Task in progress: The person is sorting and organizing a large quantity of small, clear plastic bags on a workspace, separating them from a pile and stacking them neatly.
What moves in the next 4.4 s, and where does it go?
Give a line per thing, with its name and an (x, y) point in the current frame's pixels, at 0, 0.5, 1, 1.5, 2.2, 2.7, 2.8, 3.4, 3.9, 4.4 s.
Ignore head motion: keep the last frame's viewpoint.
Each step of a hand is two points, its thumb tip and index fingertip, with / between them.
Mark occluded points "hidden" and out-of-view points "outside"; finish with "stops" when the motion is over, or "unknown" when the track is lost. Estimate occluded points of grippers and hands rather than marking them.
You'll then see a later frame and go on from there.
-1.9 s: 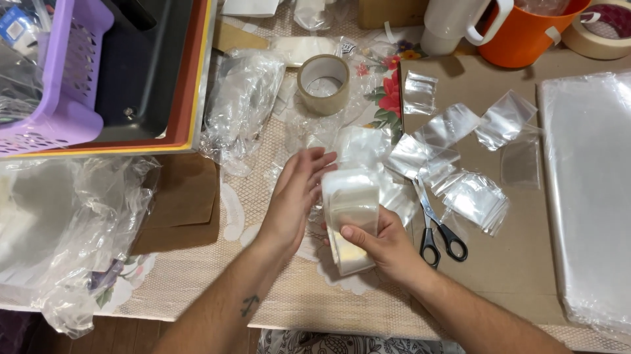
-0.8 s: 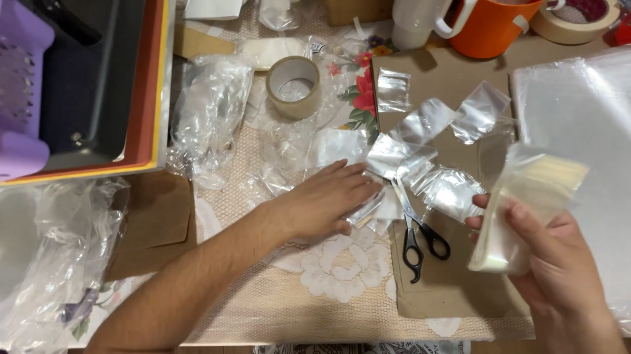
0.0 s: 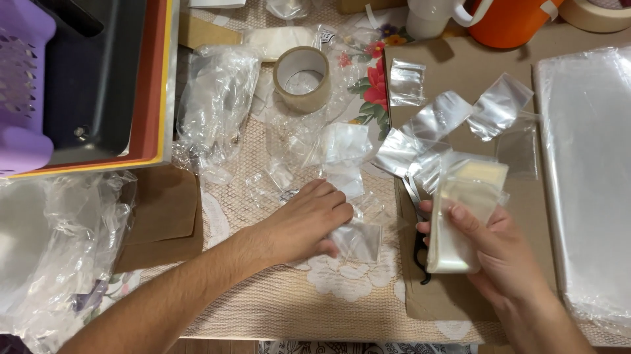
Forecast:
stack of clear plastic bags: (465, 214) (462, 225) (472, 231) (477, 226) (465, 222) (421, 214) (419, 212) (422, 211) (422, 200) (394, 195)
small clear plastic bag: (355, 241) (356, 247) (359, 247) (349, 254) (327, 248) (320, 237) (320, 237) (312, 230) (322, 185) (363, 218)
left hand: (338, 260)/(346, 223) (339, 246)/(376, 239) (349, 243)/(381, 234) (351, 251)/(384, 247) (322, 241)/(344, 240) (317, 216)/(325, 227) (320, 216)/(323, 224) (323, 226)/(326, 227) (293, 184)/(296, 161) (355, 229)/(336, 205)
right hand: (454, 210)/(443, 191) (451, 222)/(440, 198) (461, 225)/(450, 203) (465, 221)/(456, 198) (453, 218)/(445, 194) (414, 205)/(406, 183) (409, 203)/(403, 182) (411, 199)/(400, 190) (417, 186)/(413, 177) (369, 187)/(361, 181)

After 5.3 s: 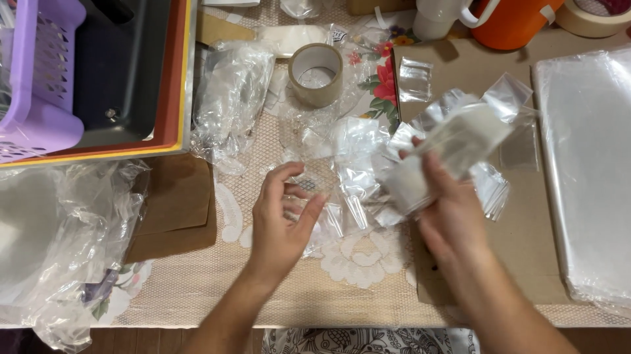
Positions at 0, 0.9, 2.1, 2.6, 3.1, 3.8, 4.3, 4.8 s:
stack of clear plastic bags: (449, 152) (432, 186) (406, 200) (392, 195) (394, 192) (456, 134) (403, 174) (383, 186)
small clear plastic bag: (328, 222) (328, 206) (317, 233) (316, 238) (317, 229) (320, 232) (301, 226) (338, 225)
left hand: (325, 203)/(305, 176) (315, 219)/(317, 219) (276, 306)/(294, 311) (297, 240)/(309, 232) (306, 220)/(289, 210) (301, 248)/(286, 227) (265, 208)/(260, 192) (347, 206)/(330, 137)
right hand: (427, 153)/(433, 137) (419, 185)/(422, 167) (395, 206)/(397, 182) (379, 204)/(376, 185) (381, 201)/(380, 179) (440, 140)/(444, 118) (392, 180)/(381, 163) (368, 185)/(370, 169)

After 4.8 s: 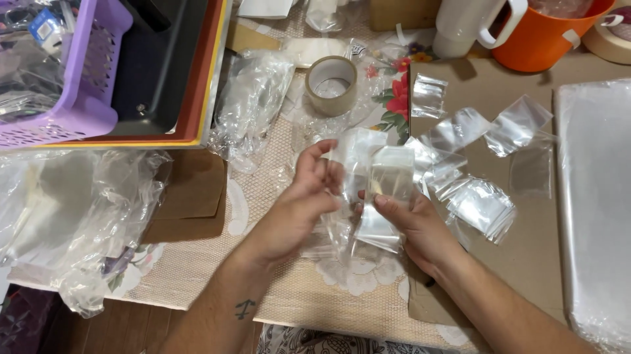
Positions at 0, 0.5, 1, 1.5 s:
stack of clear plastic bags: (386, 197) (395, 193) (399, 192) (398, 186)
small clear plastic bag: (336, 228) (374, 228) (390, 218) hidden
left hand: (343, 210)/(336, 144) (390, 206)/(394, 166) (396, 253)/(399, 192) (390, 236)/(403, 227)
right hand: (370, 193)/(376, 179) (384, 192)/(383, 181) stops

